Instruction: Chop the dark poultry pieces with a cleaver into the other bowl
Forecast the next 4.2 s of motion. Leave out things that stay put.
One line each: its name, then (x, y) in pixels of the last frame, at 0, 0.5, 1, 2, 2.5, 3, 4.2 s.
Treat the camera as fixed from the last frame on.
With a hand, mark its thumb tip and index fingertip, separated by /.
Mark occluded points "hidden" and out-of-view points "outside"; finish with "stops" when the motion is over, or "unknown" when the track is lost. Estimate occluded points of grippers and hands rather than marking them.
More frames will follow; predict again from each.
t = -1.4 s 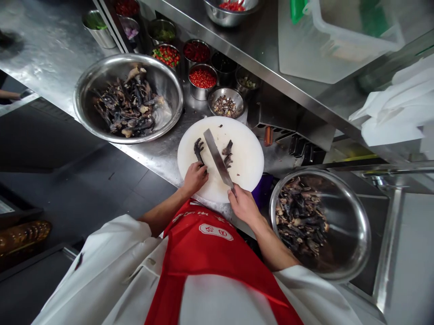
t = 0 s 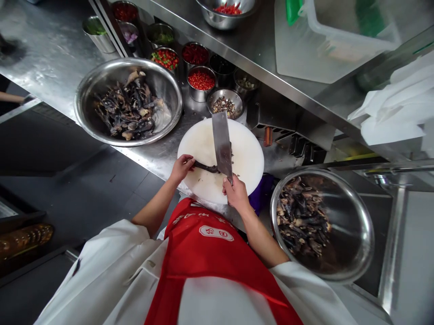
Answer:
steel cleaver: (223, 149) (211, 151) (209, 146) (219, 136) (215, 176) (213, 171) (207, 157)
dark poultry foot: (205, 167) (199, 163) (204, 163) (203, 150) hidden hidden hidden
left hand: (194, 159)/(193, 159) (195, 167)/(193, 162) (200, 175)/(202, 170) (203, 159)/(203, 153) (158, 113)/(160, 114) unknown
right hand: (224, 179)/(223, 182) (214, 178)/(213, 179) (213, 172)/(212, 170) (224, 165)/(223, 166) (222, 198)/(221, 202) (217, 193)/(215, 196) (214, 182)/(211, 176)

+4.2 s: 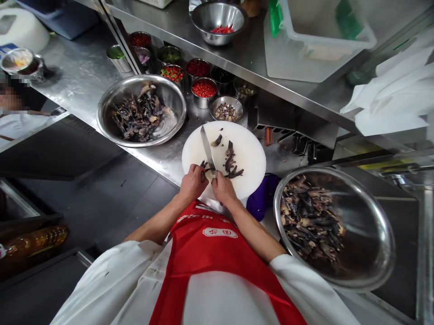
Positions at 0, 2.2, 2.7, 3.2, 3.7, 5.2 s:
steel cleaver: (208, 153) (216, 143) (222, 151) (209, 144) (230, 106) (216, 159)
dark poultry foot: (207, 168) hidden (187, 144) (202, 164) (205, 156) (240, 176)
right hand: (215, 177)/(213, 173) (219, 164)/(218, 166) (227, 172)/(226, 175) (212, 171)/(211, 170) (210, 164)/(207, 164) (220, 175)/(219, 181)

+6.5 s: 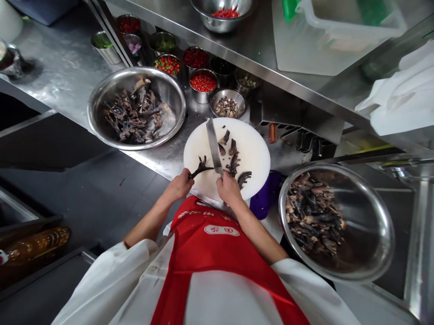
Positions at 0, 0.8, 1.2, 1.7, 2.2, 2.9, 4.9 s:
steel cleaver: (214, 149) (208, 157) (211, 157) (207, 155) (216, 140) (218, 144) (204, 129)
dark poultry foot: (199, 169) (200, 167) (202, 165) (200, 175) (205, 168) (204, 169) (201, 156)
left hand: (192, 181)/(191, 176) (191, 160)/(185, 157) (198, 153)/(196, 151) (198, 155)/(194, 156) (192, 149)/(187, 150) (191, 152)/(188, 152) (197, 161)/(196, 159)
right hand: (220, 178)/(219, 176) (219, 177)/(219, 179) (222, 179)/(221, 181) (217, 177)/(217, 178) (221, 171)/(220, 172) (223, 172)/(221, 174) (208, 161)/(209, 161)

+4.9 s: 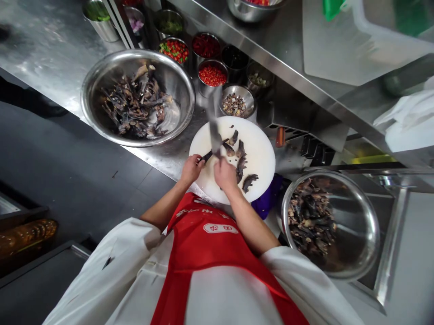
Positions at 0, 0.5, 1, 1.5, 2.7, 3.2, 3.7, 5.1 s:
steel cleaver: (215, 128) (221, 143) (271, 199) (261, 211) (274, 195) (275, 193) (273, 196) (273, 191)
dark poultry foot: (207, 156) (210, 167) (228, 160) hidden hidden hidden hidden hidden
handful of chopped dark poultry: (241, 160) (241, 160) (241, 160) (251, 174) (283, 163) hidden hidden hidden
chopped dark poultry pieces: hidden hidden hidden hidden (265, 185) (249, 174) (314, 179) hidden
small dark poultry leg chunks: (231, 142) (231, 142) (231, 142) (231, 142) (231, 142) (231, 142) (231, 142) (254, 126)
left hand: (203, 161)/(203, 159) (214, 175)/(212, 162) (232, 171)/(232, 167) (244, 182)/(239, 171) (282, 172)/(274, 164) (257, 177)/(252, 164) (323, 170)/(313, 165) (264, 137)/(259, 133)
right hand: (217, 163)/(217, 163) (225, 171)/(223, 172) (263, 222)/(262, 231) (262, 236)/(263, 242) (267, 216)/(265, 221) (267, 215)/(265, 220) stops

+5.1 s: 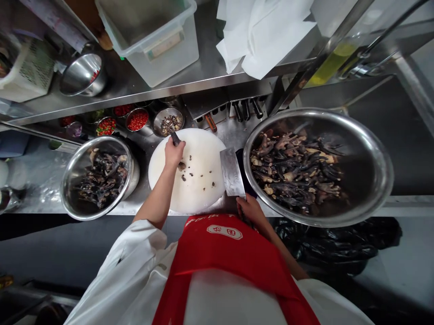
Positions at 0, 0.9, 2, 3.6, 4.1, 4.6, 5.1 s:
steel cleaver: (233, 175) (235, 176) (196, 177) (189, 184) (188, 182) (190, 181) (192, 181)
left hand: (185, 142)/(183, 141) (208, 161)/(205, 149) (198, 176)/(196, 166) (126, 179)/(122, 178) (128, 183)/(128, 181) (119, 183)/(118, 182) (102, 185)/(89, 186)
right hand: (237, 199)/(239, 205) (238, 199)/(241, 200) (199, 201)/(200, 201) (189, 205)/(196, 206) (187, 202)/(194, 203) (191, 202)/(197, 203) (193, 202)/(198, 203)

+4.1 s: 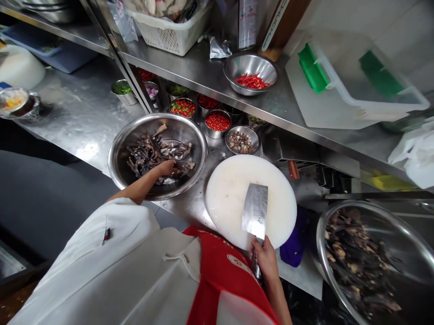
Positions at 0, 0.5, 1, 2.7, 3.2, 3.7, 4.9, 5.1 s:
steel cleaver: (255, 214) (255, 213) (256, 214) (257, 208) (276, 229) (287, 231) (234, 200) (233, 198)
bunch of dark poultry feet: hidden hidden (139, 154) (158, 115) (264, 179) (255, 181) stops
dark poultry foot: hidden hidden hidden hidden hidden (245, 213) (237, 226) (238, 225)
left hand: (178, 171)/(177, 169) (176, 169)/(173, 166) (152, 159)/(139, 152) (170, 141)/(165, 134) (256, 185)/(253, 177) (240, 222)/(237, 212) (235, 229)/(241, 236) (237, 228)/(242, 232)
right hand: (252, 237)/(255, 240) (252, 238)/(255, 240) (253, 238)/(255, 241) (254, 233)/(255, 234) (274, 258)/(273, 258) (294, 273)/(288, 248) (247, 234)/(244, 231) (246, 233)/(244, 229)

